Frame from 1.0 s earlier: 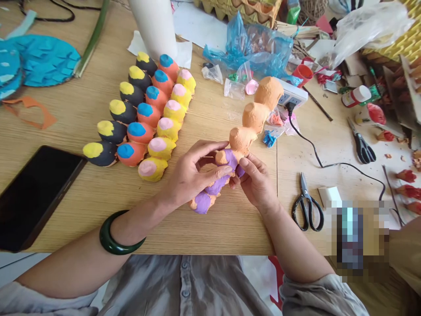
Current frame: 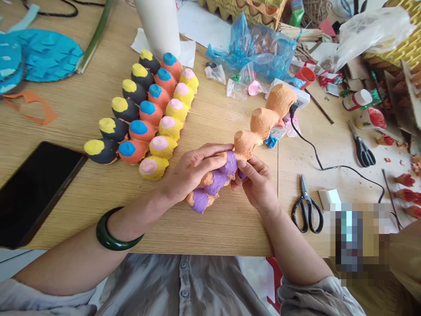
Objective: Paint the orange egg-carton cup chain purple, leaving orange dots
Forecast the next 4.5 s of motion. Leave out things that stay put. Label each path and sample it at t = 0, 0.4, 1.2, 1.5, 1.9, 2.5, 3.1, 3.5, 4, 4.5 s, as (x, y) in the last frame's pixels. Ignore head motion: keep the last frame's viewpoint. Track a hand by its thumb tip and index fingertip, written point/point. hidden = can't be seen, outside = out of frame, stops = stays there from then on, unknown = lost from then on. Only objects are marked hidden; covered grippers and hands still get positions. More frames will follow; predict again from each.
orange and purple egg-carton cup chain: (237, 155) (235, 156) (237, 154) (238, 153) (234, 155) (235, 153) (233, 154) (231, 159) (229, 159) (228, 158)
small lump of purple clay: (241, 175) (241, 177) (245, 173) (250, 172) (243, 177) (248, 172) (242, 175) (239, 179) stops
left hand: (231, 158)/(237, 149) (233, 163)/(238, 150) (230, 170)/(243, 153) (230, 169)/(242, 151) (232, 170)/(236, 155) (229, 171)/(238, 153) (228, 172)/(233, 155) (233, 164)/(228, 157) (230, 176)/(226, 158) (231, 176)/(227, 158)
right hand: (237, 159)/(235, 165) (236, 161)/(234, 167) (239, 157)/(238, 167) (244, 152)/(243, 169) (236, 158)/(237, 170) (241, 153)/(239, 168) (237, 156)/(237, 170) (230, 162)/(231, 170) stops

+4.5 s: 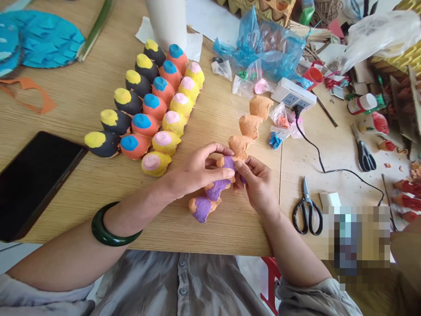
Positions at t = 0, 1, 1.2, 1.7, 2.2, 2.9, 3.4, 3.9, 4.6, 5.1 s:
orange and purple egg-carton cup chain: (234, 157) (249, 150) (248, 148) (232, 142) (231, 141) (230, 146) (234, 153) (234, 153) (232, 153) (234, 146)
small lump of purple clay: (243, 179) (258, 169) (256, 165) (253, 157) (259, 154) (255, 156) (243, 164) (243, 163) (250, 160) (244, 169)
left hand: (236, 175)/(232, 157) (239, 171)/(247, 151) (240, 169)/(244, 147) (238, 159)/(235, 138) (226, 153)/(233, 138) (233, 155)/(235, 156) (241, 164)/(242, 163) (240, 165)/(239, 165) (243, 161)/(234, 165) (236, 144)/(230, 155)
right hand: (235, 159)/(236, 171) (256, 151)/(257, 166) (254, 152)/(250, 165) (249, 157)/(247, 148) (253, 154)/(253, 148) (251, 154)/(248, 152) (235, 166)/(232, 164) (236, 161)/(235, 161) (249, 154)/(248, 160) (244, 151)/(239, 166)

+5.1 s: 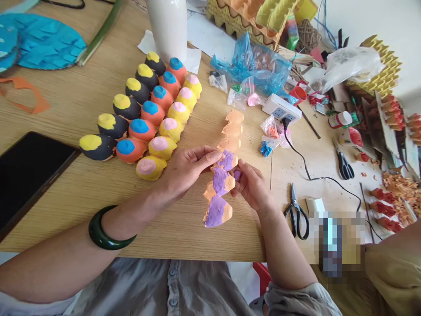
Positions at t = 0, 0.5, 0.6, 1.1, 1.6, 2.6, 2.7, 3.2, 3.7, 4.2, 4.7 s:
orange and purple egg-carton cup chain: (228, 154) (232, 157) (232, 157) (236, 155) (235, 155) (234, 158) (234, 158) (232, 159) (229, 162) stops
left hand: (229, 152)/(224, 162) (230, 158)/(228, 164) (230, 162)/(230, 163) (223, 163)/(229, 163) (230, 166)/(220, 161) (230, 169)/(227, 173) (230, 169)/(227, 173) (231, 172)/(229, 174) (227, 176)/(230, 175) (226, 181)/(227, 184) (226, 181)/(223, 185)
right hand: (237, 158)/(232, 172) (232, 162)/(227, 172) (233, 161)/(229, 172) (235, 159)/(231, 169) (231, 162)/(228, 168) (227, 167)/(222, 166) (227, 166)/(223, 168) (227, 165)/(225, 174) (226, 168)/(228, 178) (221, 172)/(222, 175) (221, 172)/(224, 179)

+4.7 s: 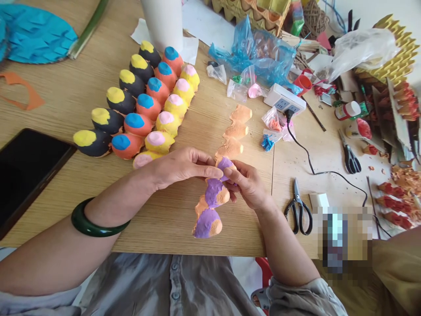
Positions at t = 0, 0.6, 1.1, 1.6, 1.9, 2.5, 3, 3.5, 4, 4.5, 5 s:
orange and purple egg-carton cup chain: (227, 158) (226, 158) (226, 158) (229, 154) (234, 154) (230, 156) (216, 149) (217, 154) (216, 163) (217, 158) (217, 158)
small lump of purple clay: hidden hidden hidden hidden (241, 169) (236, 174) (245, 154) (238, 157) (234, 162) (232, 162) (228, 163)
left hand: (225, 176)/(222, 180) (224, 181)/(212, 185) (223, 183)/(222, 183) (232, 177)/(224, 177) (233, 163)/(224, 176) (232, 152)/(216, 174) (219, 146)/(212, 161) (225, 155)/(211, 166) (223, 165)/(215, 165) (221, 156)/(226, 154) (228, 166)/(227, 166)
right hand: (219, 167)/(223, 174) (219, 167)/(226, 174) (216, 170)/(222, 172) (220, 168)/(221, 164) (218, 171)/(223, 162) (208, 176)/(223, 175) (240, 155)/(240, 150) (239, 154)/(233, 158) (237, 152)/(228, 162) (236, 154)/(229, 170) (232, 159)/(226, 167)

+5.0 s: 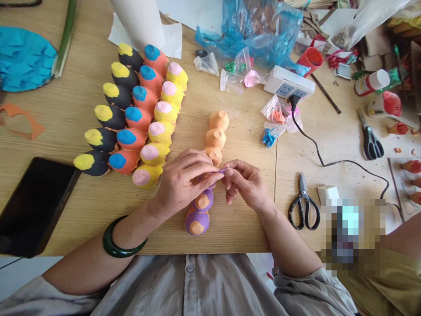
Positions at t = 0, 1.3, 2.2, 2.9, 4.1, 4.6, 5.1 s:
orange and purple egg-carton cup chain: (210, 169) (210, 169) (210, 169) (210, 169) (215, 162) (217, 160) (215, 166)
small lump of purple clay: (222, 171) (223, 174) (223, 174) (233, 175) (222, 169) (241, 173) (234, 177)
left hand: (223, 174)/(222, 174) (222, 174)/(224, 175) (223, 174)/(224, 176) (216, 169)/(226, 168) (217, 176)/(203, 139) (223, 177)/(215, 156) (216, 165)/(215, 166)

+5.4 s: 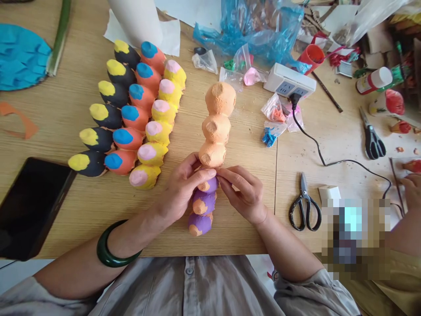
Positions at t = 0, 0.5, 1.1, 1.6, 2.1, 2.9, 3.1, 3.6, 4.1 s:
orange and purple egg-carton cup chain: (210, 169) (208, 172) (212, 175) (213, 174) (213, 177) (213, 178) (212, 179) (212, 176) (214, 174)
left hand: (219, 169)/(211, 167) (213, 172)/(204, 167) (218, 179)/(216, 174) (219, 185)/(219, 172) (217, 183)/(216, 173) (217, 181)/(220, 172) (217, 181)/(218, 172) (222, 187)/(218, 173) (224, 189)/(222, 170)
right hand: (219, 178)/(207, 172) (224, 165)/(219, 174) (214, 178)/(221, 186) (217, 176)/(222, 184) (217, 177)/(222, 186) (218, 176)/(223, 185) (216, 176)/(222, 185) (215, 174)/(225, 186) (217, 172)/(230, 187)

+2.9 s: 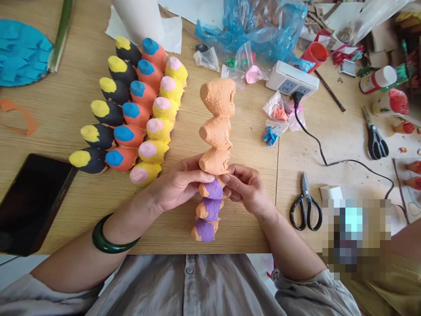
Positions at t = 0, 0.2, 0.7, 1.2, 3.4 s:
left hand: (218, 179)/(221, 170) (218, 179)/(219, 171) (223, 186)/(219, 171) (225, 188)/(223, 168) unknown

